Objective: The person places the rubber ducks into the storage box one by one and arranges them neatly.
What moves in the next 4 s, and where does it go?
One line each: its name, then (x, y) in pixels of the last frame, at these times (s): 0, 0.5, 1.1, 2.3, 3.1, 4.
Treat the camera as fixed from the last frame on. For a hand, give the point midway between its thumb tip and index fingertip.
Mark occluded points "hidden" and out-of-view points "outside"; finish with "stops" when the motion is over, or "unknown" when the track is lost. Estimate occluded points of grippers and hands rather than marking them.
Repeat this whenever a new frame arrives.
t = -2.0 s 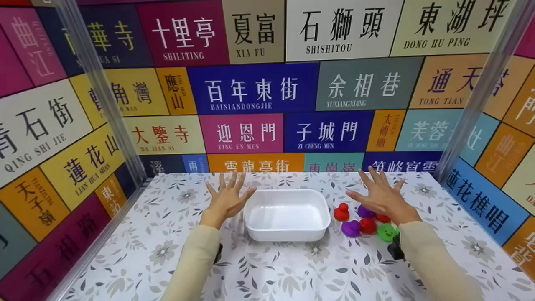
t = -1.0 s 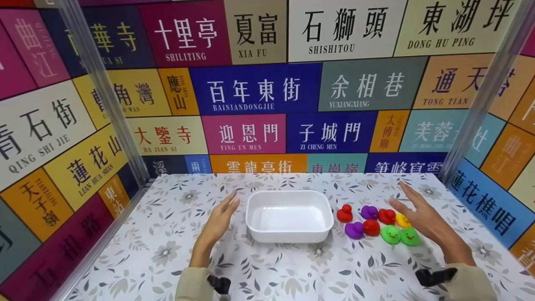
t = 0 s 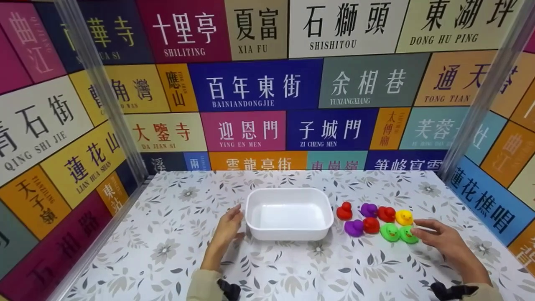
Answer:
green rubber duck: (408, 235) (408, 234) (408, 234) (401, 215) (368, 200) (326, 193)
right hand: (417, 220) (414, 223) (412, 225) (406, 206) (371, 192) (329, 187)

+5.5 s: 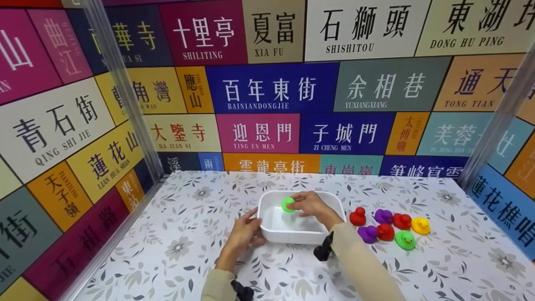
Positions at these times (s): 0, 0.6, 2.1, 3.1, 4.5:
green rubber duck: (288, 205) (277, 210) stops
right hand: (293, 198) (281, 202) (291, 202) (373, 190) (429, 212)

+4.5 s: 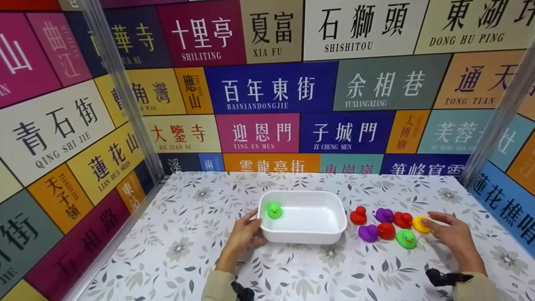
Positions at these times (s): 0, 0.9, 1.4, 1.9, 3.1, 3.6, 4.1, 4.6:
yellow rubber duck: (421, 224) (421, 223) (422, 222) (420, 214) (376, 201) (351, 203) (328, 202) (314, 197)
right hand: (430, 211) (428, 215) (430, 214) (428, 205) (381, 193) (356, 197) (333, 197) (319, 191)

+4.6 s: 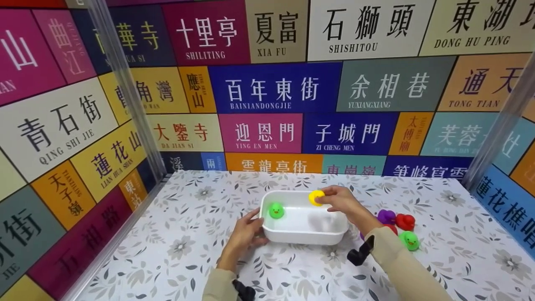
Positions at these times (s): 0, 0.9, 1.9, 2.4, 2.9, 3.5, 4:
yellow rubber duck: (317, 197) (293, 206) (290, 210) stops
right hand: (321, 192) (298, 200) (296, 205) (300, 200) (320, 192) (367, 187) (388, 192)

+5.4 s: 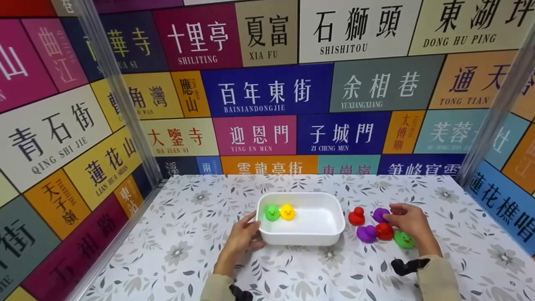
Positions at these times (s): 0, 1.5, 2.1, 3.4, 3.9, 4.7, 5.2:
purple rubber duck: (381, 215) (378, 208) (367, 201) (346, 205) (331, 204) (314, 204) (306, 207)
right hand: (391, 207) (385, 202) (373, 194) (350, 196) (336, 197) (317, 197) (309, 201)

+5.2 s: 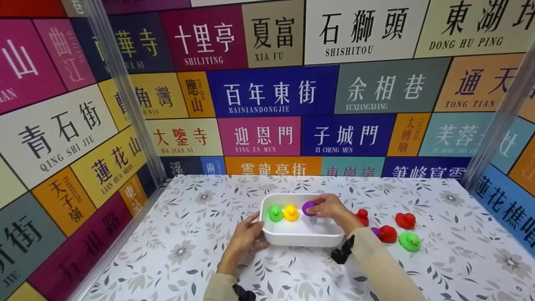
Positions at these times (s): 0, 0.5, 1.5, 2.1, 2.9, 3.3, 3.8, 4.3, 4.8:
right hand: (312, 202) (311, 208) (317, 196) (351, 191) (413, 197) (421, 201) (418, 210) (418, 212) (414, 212)

